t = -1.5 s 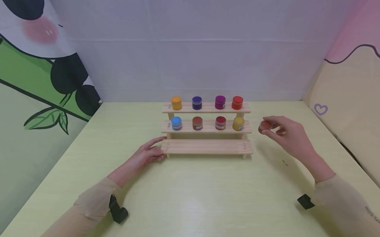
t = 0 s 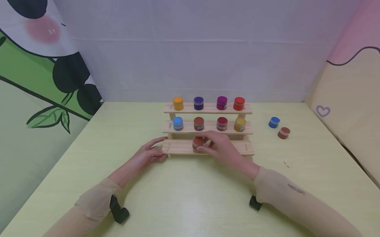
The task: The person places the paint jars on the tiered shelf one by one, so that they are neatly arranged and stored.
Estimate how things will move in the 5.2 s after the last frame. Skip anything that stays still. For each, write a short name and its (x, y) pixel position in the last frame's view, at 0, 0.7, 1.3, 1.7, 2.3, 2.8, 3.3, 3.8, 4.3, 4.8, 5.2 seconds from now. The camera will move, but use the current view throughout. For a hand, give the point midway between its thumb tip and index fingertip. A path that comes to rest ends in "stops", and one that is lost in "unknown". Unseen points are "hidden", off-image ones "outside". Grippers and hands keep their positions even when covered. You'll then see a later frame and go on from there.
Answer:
reddish-brown paint jar: (198, 143) (180, 144) stops
right hand: (191, 142) (174, 142) (171, 143) (171, 143) (172, 143) (172, 143) (173, 143) (187, 140) (220, 127) (250, 121) (268, 119)

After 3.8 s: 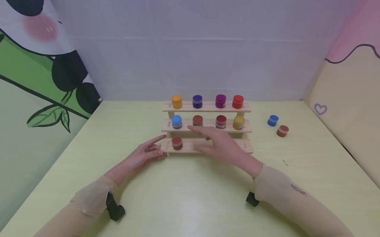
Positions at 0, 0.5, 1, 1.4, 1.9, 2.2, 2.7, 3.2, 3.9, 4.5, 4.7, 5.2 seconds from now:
reddish-brown paint jar: (283, 131) (283, 131) (283, 131) (283, 131) (283, 131) (283, 131) (283, 131) (281, 131) (281, 126) (277, 116) (274, 114) (259, 113)
right hand: (187, 138) (218, 125) (248, 119) (266, 117) (270, 119) (270, 123) (271, 128) (272, 128) (273, 123) (268, 116) (265, 113) (251, 112)

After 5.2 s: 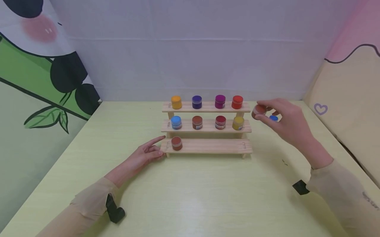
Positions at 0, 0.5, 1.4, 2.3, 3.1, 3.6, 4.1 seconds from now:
reddish-brown paint jar: (259, 112) (238, 121) (209, 137) (199, 141) stops
right hand: (252, 112) (232, 122) (201, 138) (192, 140) stops

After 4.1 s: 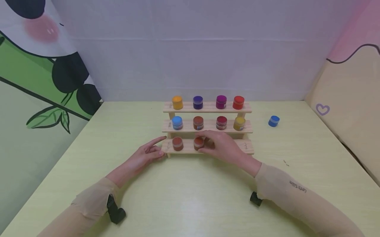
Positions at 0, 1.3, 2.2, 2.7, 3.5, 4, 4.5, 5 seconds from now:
right hand: (192, 143) (201, 137) (230, 114) (255, 107) (262, 112) (265, 114) (266, 118) (267, 118)

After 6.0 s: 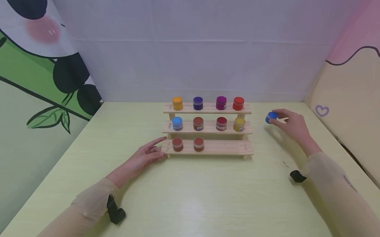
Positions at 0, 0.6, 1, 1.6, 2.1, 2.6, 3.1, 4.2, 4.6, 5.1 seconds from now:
blue paint jar: (271, 118) (266, 106) (256, 108) (244, 114) (235, 121) (229, 129) (225, 139) (223, 145) stops
right hand: (265, 115) (260, 104) (250, 106) (238, 113) (229, 120) (224, 129) (219, 137) (217, 144) stops

